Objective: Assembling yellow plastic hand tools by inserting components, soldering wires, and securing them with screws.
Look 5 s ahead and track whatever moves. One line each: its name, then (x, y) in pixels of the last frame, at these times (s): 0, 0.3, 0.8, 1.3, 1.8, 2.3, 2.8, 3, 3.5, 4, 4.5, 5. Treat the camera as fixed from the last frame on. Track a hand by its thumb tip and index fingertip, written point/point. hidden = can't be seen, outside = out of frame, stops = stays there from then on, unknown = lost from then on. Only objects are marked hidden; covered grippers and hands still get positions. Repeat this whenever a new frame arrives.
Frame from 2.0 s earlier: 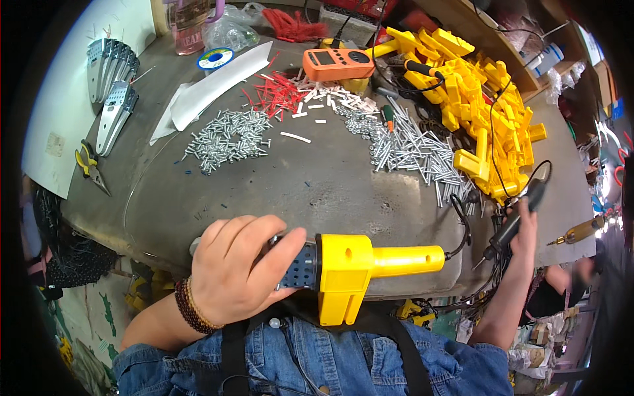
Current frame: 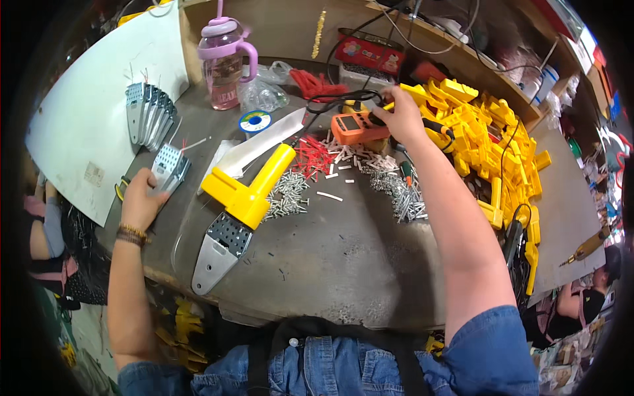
metal heating plate with white wires: (166, 170) (294, 287) (282, 290) (319, 291) (305, 289) (284, 280) stops
yellow plastic housing half: (492, 210) (492, 210) (492, 210) (492, 210) (488, 199) (390, 269) (390, 298) (385, 291) (396, 300) (398, 278) (398, 300) (394, 292)
black gasket ring: hidden hidden (431, 161) (381, 288) (342, 289) hidden hidden hidden hidden hidden hidden hidden
long silver screws: hidden hidden hidden hidden hidden hidden hidden hidden (466, 222) (451, 284) (447, 295) (442, 309)
left hand: (160, 192)/(148, 181) (261, 308)/(272, 281) (353, 294)/(353, 289) (368, 304)/(375, 269) (348, 310)/(356, 274) (371, 274)/(363, 222) (376, 281)/(370, 241) (370, 275)/(364, 241) (385, 297)/(372, 259) (396, 284)/(385, 248) (401, 297)/(398, 269) (396, 320)/(393, 274)
right hand: (377, 108)/(385, 101) (425, 178)/(425, 176) (437, 169)/(441, 167) (380, 302)/(376, 289) (468, 218)/(462, 201) (440, 246)/(447, 228) (462, 226)/(461, 223) (466, 225)/(466, 224) (465, 229)/(466, 222) (438, 293)/(440, 283) (440, 323)/(440, 318) (441, 315)/(457, 306)

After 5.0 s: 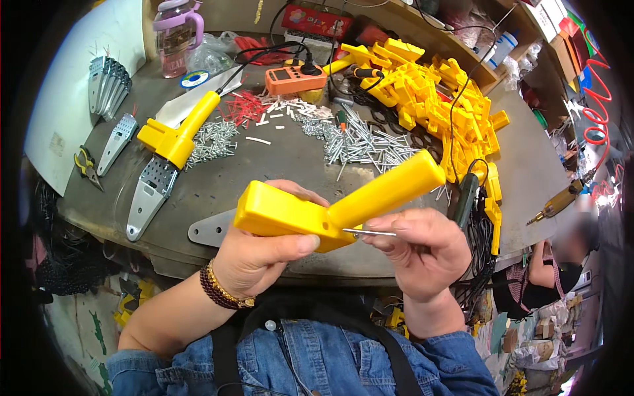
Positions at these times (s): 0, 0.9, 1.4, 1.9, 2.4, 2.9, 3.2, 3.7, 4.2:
dark green electric screwdriver: (466, 200) (466, 200) (466, 200) (461, 203) (482, 224) (428, 241) (421, 244) (421, 258) (416, 253)
metal heating plate with white wires: (216, 230) (216, 230) (248, 236) (205, 238) (224, 239) (223, 238) (221, 238) (237, 244) (237, 244)
yellow plastic housing half: (312, 218) (332, 213) (306, 218) (304, 229) (324, 233) (322, 232) (321, 234) (310, 228) (310, 228)
black gasket ring: hidden (276, 221) (277, 231) hidden hidden hidden hidden (277, 241) (277, 241)
long silver screws: (369, 233) (311, 259) (282, 241) hidden hidden hidden hidden hidden hidden
left hand: (311, 246)/(306, 192) (295, 253)/(290, 171) (287, 260)/(282, 194) (307, 262)/(305, 221) (328, 262)/(326, 226) (326, 260)/(330, 224) (324, 257)/(329, 222) (309, 165)/(305, 144) (295, 130)/(292, 130)
right hand: (369, 243)/(385, 227) (387, 229)/(361, 209) (345, 240)/(327, 216) (442, 212)/(457, 196) (498, 214)/(486, 190) (455, 229)/(451, 202) (444, 237)/(445, 206) (441, 260)/(439, 219) (438, 256)/(434, 221)

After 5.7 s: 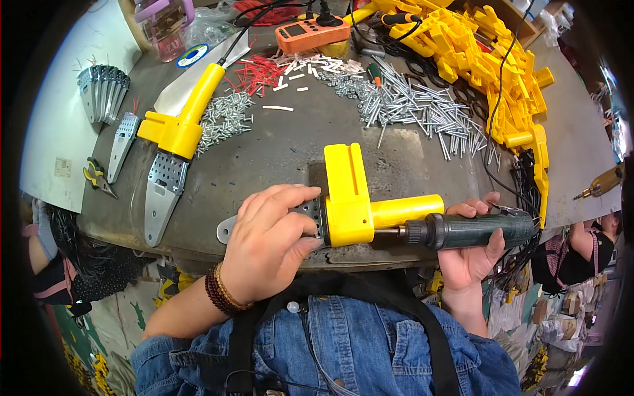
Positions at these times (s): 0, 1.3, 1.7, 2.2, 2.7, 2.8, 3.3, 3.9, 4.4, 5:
dark green electric screwdriver: (471, 230) (469, 233) (469, 234) (469, 233) (469, 234) (470, 234) (476, 243) (517, 234) (492, 207) (474, 199)
metal heating plate with white wires: (277, 224) (276, 224) (276, 226) (276, 225) (277, 224) (277, 225) (278, 225) (291, 233) (288, 232) (279, 227)
yellow plastic housing half: (352, 210) (352, 210) (352, 210) (352, 210) (352, 210) (352, 210) (351, 215) (352, 220) (351, 221) (347, 224)
black gasket ring: (324, 221) (323, 222) (324, 224) (324, 222) (324, 221) (324, 222) (324, 222) (321, 234) (318, 236) (314, 229)
left hand: (310, 246)/(307, 234) (308, 249)/(307, 235) (307, 250)/(308, 235) (308, 247)/(308, 234) (310, 248)/(307, 235) (310, 247)/(307, 235) (317, 251)/(308, 244) (324, 209)/(312, 192) (324, 210)/(313, 197) (329, 99)/(324, 96)
right hand: (502, 238)/(497, 196) (500, 243)/(496, 200) (498, 246)/(495, 204) (499, 245)/(496, 200) (499, 247)/(498, 208) (502, 248)/(500, 210) (506, 267)/(510, 219) (561, 256)/(550, 209) (530, 217)/(524, 169) (513, 207)/(501, 162)

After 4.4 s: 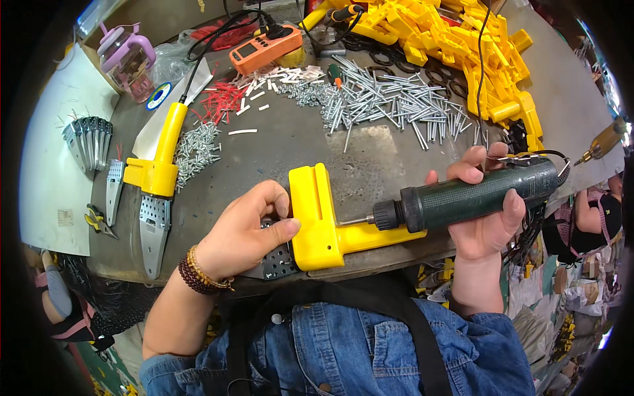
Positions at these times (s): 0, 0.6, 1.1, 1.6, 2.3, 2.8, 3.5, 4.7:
dark green electric screwdriver: (471, 197) (450, 191) (445, 192) (451, 187) (459, 189) (466, 189) hidden (439, 194)
metal heating plate with white wires: (263, 252) (250, 251) (250, 251) (250, 251) (247, 254) (250, 256) (249, 248) (249, 248)
yellow and black pliers: (98, 221) (98, 221) (98, 221) (98, 221) (98, 221) (98, 221) (98, 221) (214, 158)
black gasket ring: (292, 252) (286, 247) (286, 247) (286, 247) (290, 252) (287, 254) (279, 248) (279, 248)
left hand: (296, 226)/(284, 215) (291, 112)/(285, 110) (305, 108)/(301, 107) (262, 224)/(262, 219) (280, 239)/(274, 231) (284, 239)/(279, 234) (115, 212)/(111, 208) (224, 120)/(241, 95)
right hand: (518, 202)/(503, 148) (498, 192)/(477, 144) (493, 191)/(471, 144) (496, 190)/(475, 143) (500, 191)/(487, 152) (500, 195)/(490, 151) unknown

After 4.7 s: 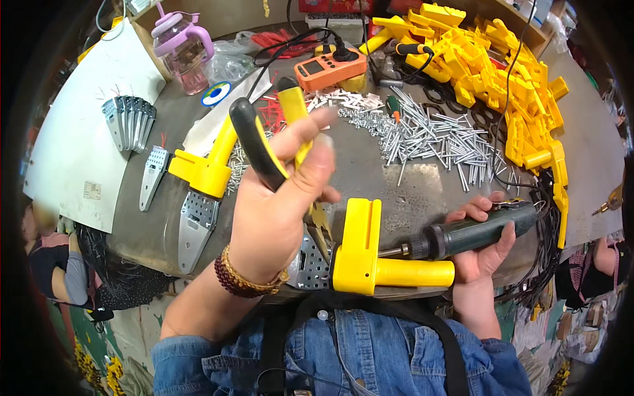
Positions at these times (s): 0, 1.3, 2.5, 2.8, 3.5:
dark green electric screwdriver: (474, 233) (478, 282) (523, 185) stops
metal heating plate with white wires: (302, 263) (302, 263) (302, 263) (313, 238) (324, 240)
yellow plastic housing half: (360, 262) (360, 262) (360, 262) (390, 255) (374, 243)
yellow and black pliers: (295, 173) (309, 166) (127, 183) stops
black gasket ring: (333, 266) (333, 266) (333, 266) (362, 237) (350, 238)
left hand: (322, 143)/(326, 117) (258, 118)/(314, 102) (150, 162)/(121, 151) (234, 194)/(203, 145) (369, 76)/(351, 51)
right hand: (514, 228)/(501, 194) (497, 308)/(525, 275) (472, 253)/(474, 208) (438, 250)/(435, 239) (413, 247)/(410, 234)

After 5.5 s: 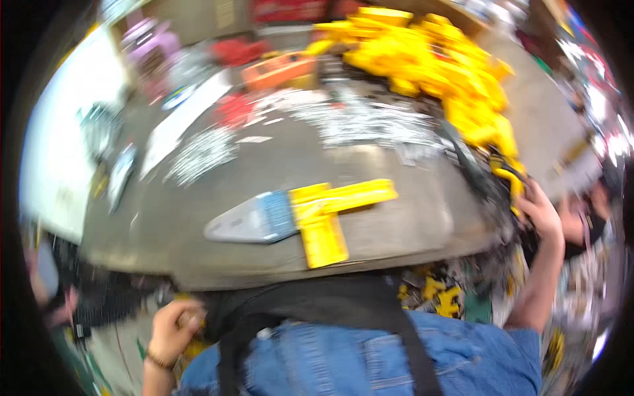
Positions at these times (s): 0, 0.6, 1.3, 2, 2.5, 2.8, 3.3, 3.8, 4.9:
metal heating plate with white wires: (254, 220) (257, 222) (262, 225) (239, 217) stops
black power cord with plug: (515, 183) (516, 118) (449, 208) (445, 193) (445, 192) (455, 188) (456, 200) (454, 205) (448, 205)
small white insulating sleeves: hidden hidden hidden hidden hidden (325, 218) (340, 256) (334, 272) (339, 276)
left hand: (197, 319)/(195, 308) (373, 235)/(370, 221) (289, 254)/(299, 180) (253, 132)/(247, 126) (269, 116)/(267, 111) (316, 223)/(320, 211) (331, 257)/(338, 248) (335, 273)/(337, 270) (333, 278)/(334, 272)
right hand: (518, 200)/(517, 176) (506, 132)/(514, 122) (350, 241)/(349, 236) (338, 245)/(338, 236) (345, 236)/(341, 224) (360, 241)/(352, 228) (368, 272)/(367, 266) (358, 282)/(371, 278) (347, 286)/(345, 254)

